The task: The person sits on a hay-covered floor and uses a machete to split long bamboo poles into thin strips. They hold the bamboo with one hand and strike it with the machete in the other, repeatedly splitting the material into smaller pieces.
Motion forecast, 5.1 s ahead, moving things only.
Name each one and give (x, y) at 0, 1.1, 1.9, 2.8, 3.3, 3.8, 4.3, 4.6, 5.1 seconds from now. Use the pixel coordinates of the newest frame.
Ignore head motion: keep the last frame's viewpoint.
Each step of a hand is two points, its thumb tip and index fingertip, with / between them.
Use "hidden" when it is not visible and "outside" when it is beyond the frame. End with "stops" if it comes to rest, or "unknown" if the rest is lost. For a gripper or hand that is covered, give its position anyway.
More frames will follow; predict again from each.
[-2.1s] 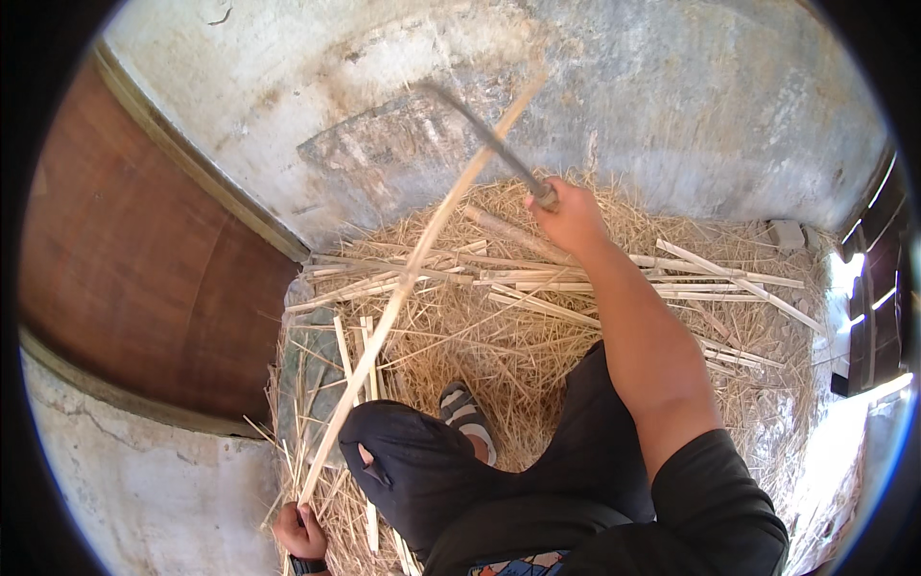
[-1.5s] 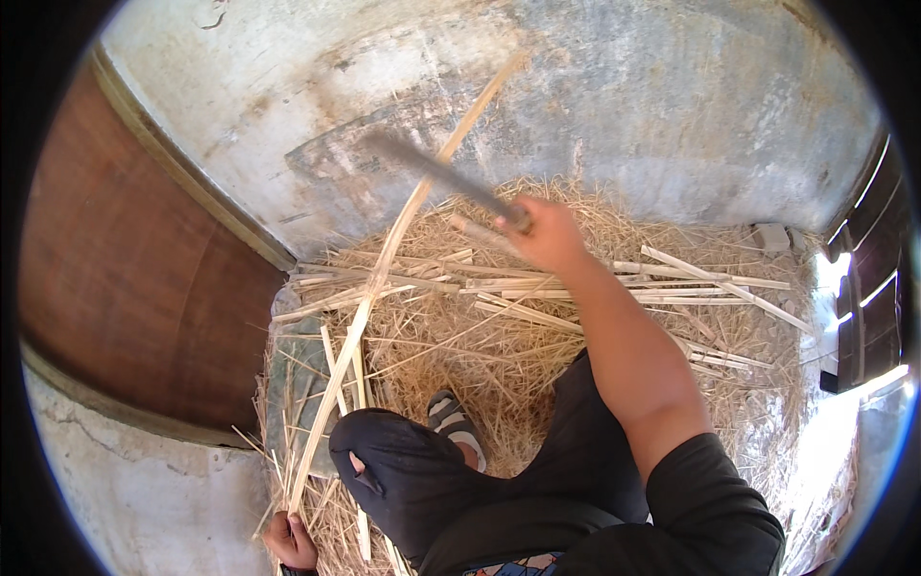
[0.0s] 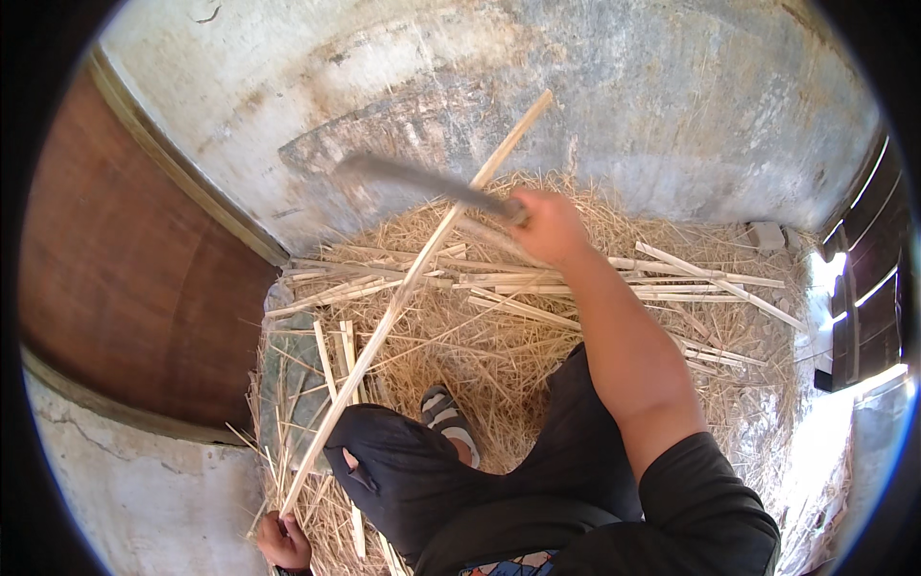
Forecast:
machete: (436, 184) (376, 334) (410, 294) (383, 272) (369, 282) (366, 301) (364, 328) (407, 201) (415, 201)
long pale bamboo strip: (403, 292) (374, 246) (315, 238) (345, 240) (370, 240) (392, 235) (397, 240) (402, 242) (406, 259)
left hand: (285, 514)/(281, 519) (341, 433)/(319, 426) (318, 426)/(327, 431) (343, 429)/(343, 432) (362, 430)/(357, 430) (368, 437)/(360, 438) (371, 435)/(358, 439) (357, 448)/(346, 453) (348, 466)/(342, 471)
right hand: (499, 222)/(509, 216) (472, 287)/(468, 277) (475, 236)/(484, 236) (480, 251)/(473, 245) (471, 272)/(467, 261) (459, 281)/(460, 276) (452, 297)/(445, 283) (485, 244)/(482, 234) (486, 244)/(489, 237)

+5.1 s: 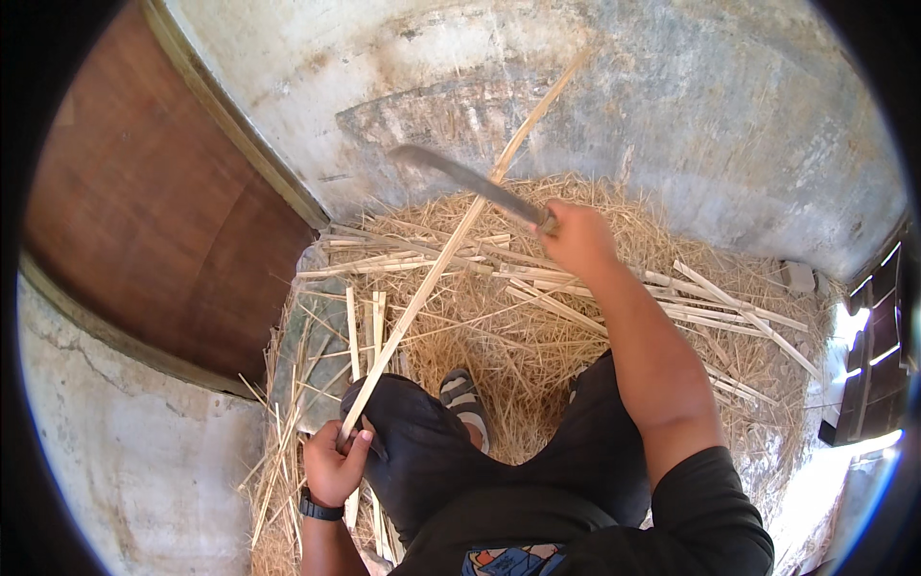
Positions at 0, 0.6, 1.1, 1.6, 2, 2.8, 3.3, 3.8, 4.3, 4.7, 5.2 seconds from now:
machete: (475, 181) (444, 224) (398, 360) (392, 347) (384, 333) (413, 291) (405, 322) (433, 260) (533, 146) (550, 137) (422, 282)
long pale bamboo strip: (458, 236) (456, 246) (450, 235) (453, 235) (435, 225) (432, 238) (449, 254) (422, 232) (426, 274) (439, 285) (435, 272)
left hand: (365, 432)/(356, 436) (360, 439)/(350, 447) (373, 434)/(352, 430) (388, 437)/(370, 431) (386, 429)/(369, 422) (353, 459)/(341, 468) (332, 460)/(329, 471) (307, 473)/(311, 485) (292, 486)/(291, 498) (288, 488)/(285, 502) (290, 478)/(284, 489)
right hand: (538, 234)/(542, 228) (514, 259)/(520, 249) (495, 332)/(488, 321) (485, 320)/(479, 310) (480, 315)/(477, 306) (503, 281)/(507, 268) (500, 291)/(495, 278) (522, 255)/(523, 239) (559, 209)/(572, 206) (568, 205)/(579, 196) (510, 288)/(519, 275)

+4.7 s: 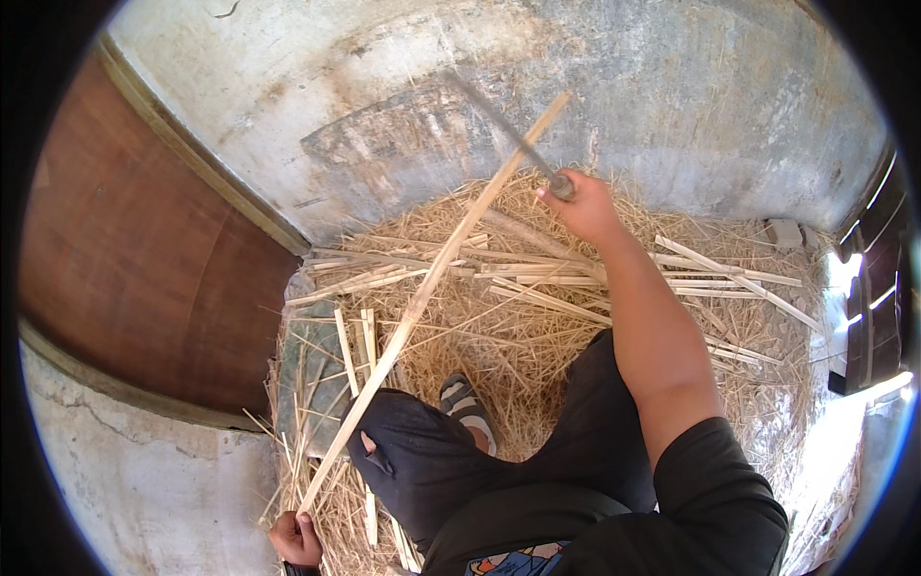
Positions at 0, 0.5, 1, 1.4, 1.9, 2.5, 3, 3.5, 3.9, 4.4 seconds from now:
machete: (511, 132) (402, 294) (408, 294) (397, 295) (399, 301) (390, 339) (389, 353) (467, 184) (545, 134) (360, 348)
long pale bamboo strip: (423, 294) (417, 282) (422, 275) (403, 263) (424, 267) (426, 255) (405, 249) (407, 287) (423, 305) (394, 246)
left hand: (302, 512)/(301, 526) (302, 502)/(299, 514) (302, 495)/(295, 504) (304, 491)/(302, 505) (315, 487)/(312, 501) (324, 483)/(327, 501) (327, 482)/(330, 502) (316, 504)/(319, 518) (306, 513)/(304, 529) (358, 459)/(335, 464)
right hand: (538, 197)/(549, 187) (489, 288)/(497, 274) (489, 282)/(499, 268) (483, 285)/(490, 271) (484, 289)/(493, 275) (469, 298)/(476, 283) (470, 305)/(470, 291) (518, 225)/(527, 213) (548, 195)/(560, 193) (455, 333)/(459, 315)

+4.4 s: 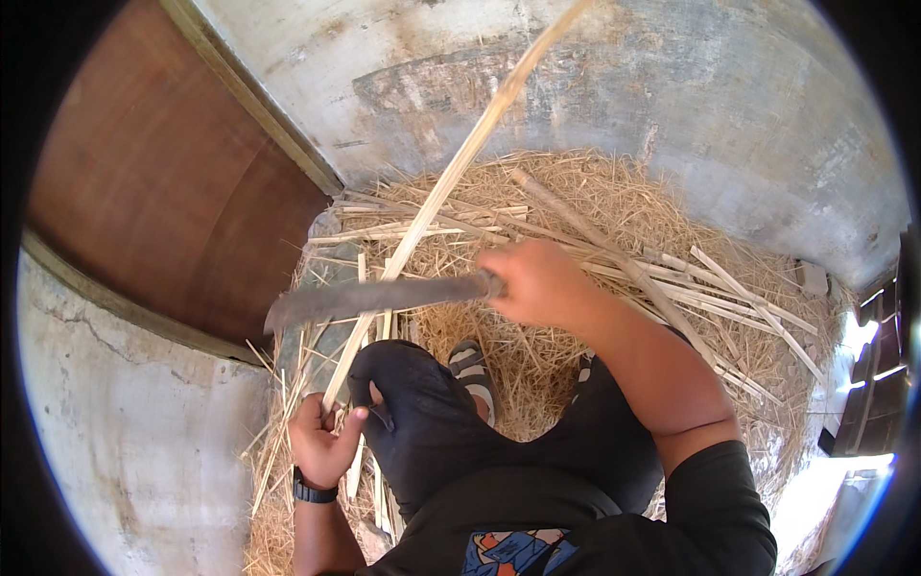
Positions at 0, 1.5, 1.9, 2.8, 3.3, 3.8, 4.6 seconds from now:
machete: (386, 295) (403, 325) (461, 246) (413, 271) (432, 198) (425, 225) (411, 255)
long pale bamboo strip: (437, 197) (449, 189) (391, 173) (418, 191) (443, 183) (461, 196) (446, 211)
left hand: (360, 411)/(335, 413) (407, 377)/(384, 372) (380, 378)/(361, 374) (404, 384)/(378, 369) (412, 385)/(385, 373) (416, 394)/(390, 390) (366, 413)/(352, 426)
right hand: (487, 296)/(494, 278) (502, 289)/(497, 282) (565, 231)/(564, 218) (522, 255)/(516, 241) (524, 235)/(527, 225) (511, 261)/(507, 249) (497, 268)/(502, 257)

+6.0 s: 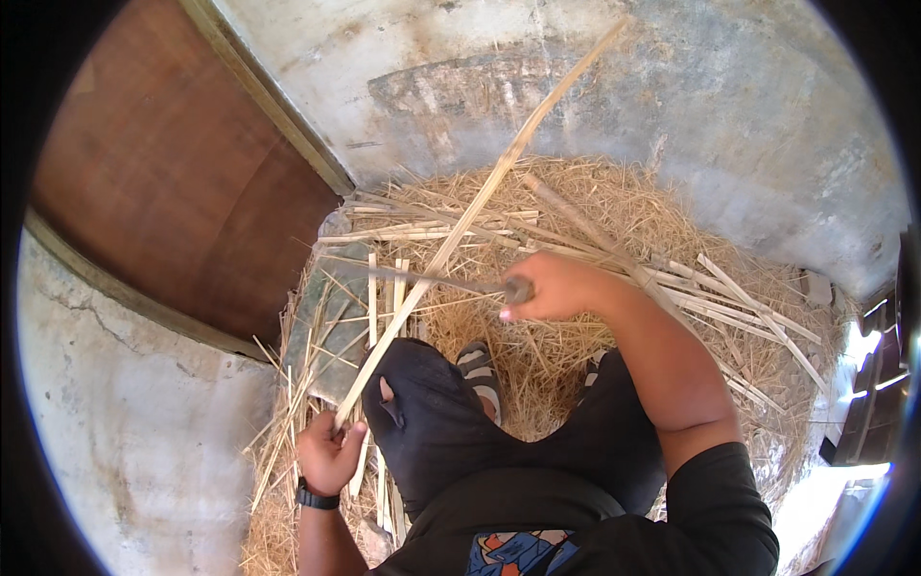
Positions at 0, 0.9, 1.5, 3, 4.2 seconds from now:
machete: (429, 279) (453, 184) (553, 124) (544, 120) (512, 185)
long pale bamboo strip: (469, 215) (470, 196) (516, 214) (459, 191) (256, 333)
left hand: (360, 424)/(345, 434) (412, 403)/(397, 404) (448, 405)/(431, 397) (458, 383)/(446, 371) (323, 459)/(323, 475)
right hand: (508, 318)/(515, 296) (507, 306)/(515, 298) (501, 248)/(512, 258) (500, 241)/(510, 242) (555, 242)/(571, 237)

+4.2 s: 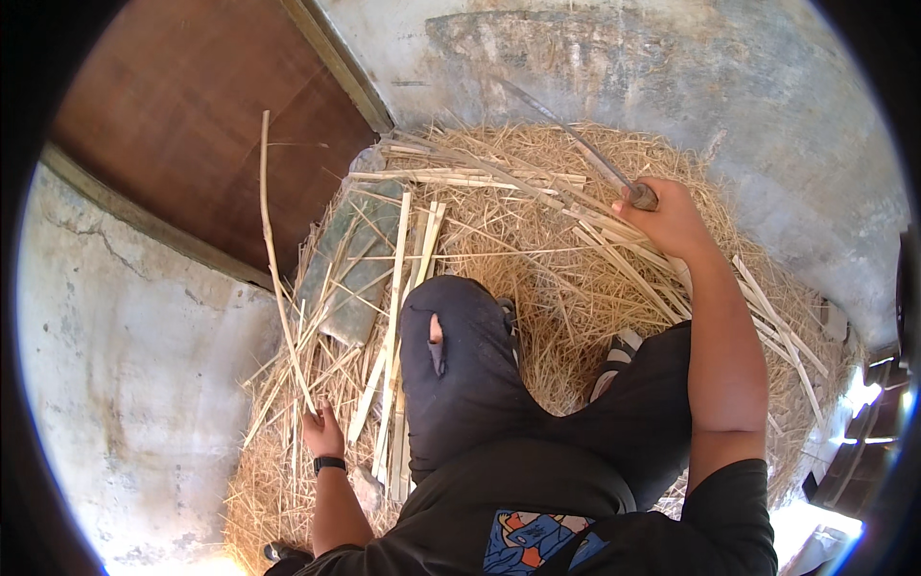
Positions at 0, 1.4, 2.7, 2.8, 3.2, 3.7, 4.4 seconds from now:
machete: (578, 140) (674, 133) (658, 145) (657, 145) (638, 143) (621, 146) (618, 153)
long bamboo strip with dark end: (492, 171) (492, 171) (533, 121) (522, 115) (424, 113) (346, 155) (339, 161)
left hand: (326, 401)/(323, 418) (525, 203)/(509, 195) (508, 180)/(492, 175) (483, 163)/(470, 159) (337, 110)/(327, 102) (138, 160)/(137, 120) unknown
right hand: (615, 206)/(629, 206) (681, 195)/(696, 209) (673, 206)/(689, 218) (670, 204)/(686, 215) (660, 202)/(677, 210) (651, 209)/(666, 208) (649, 211)/(664, 200)

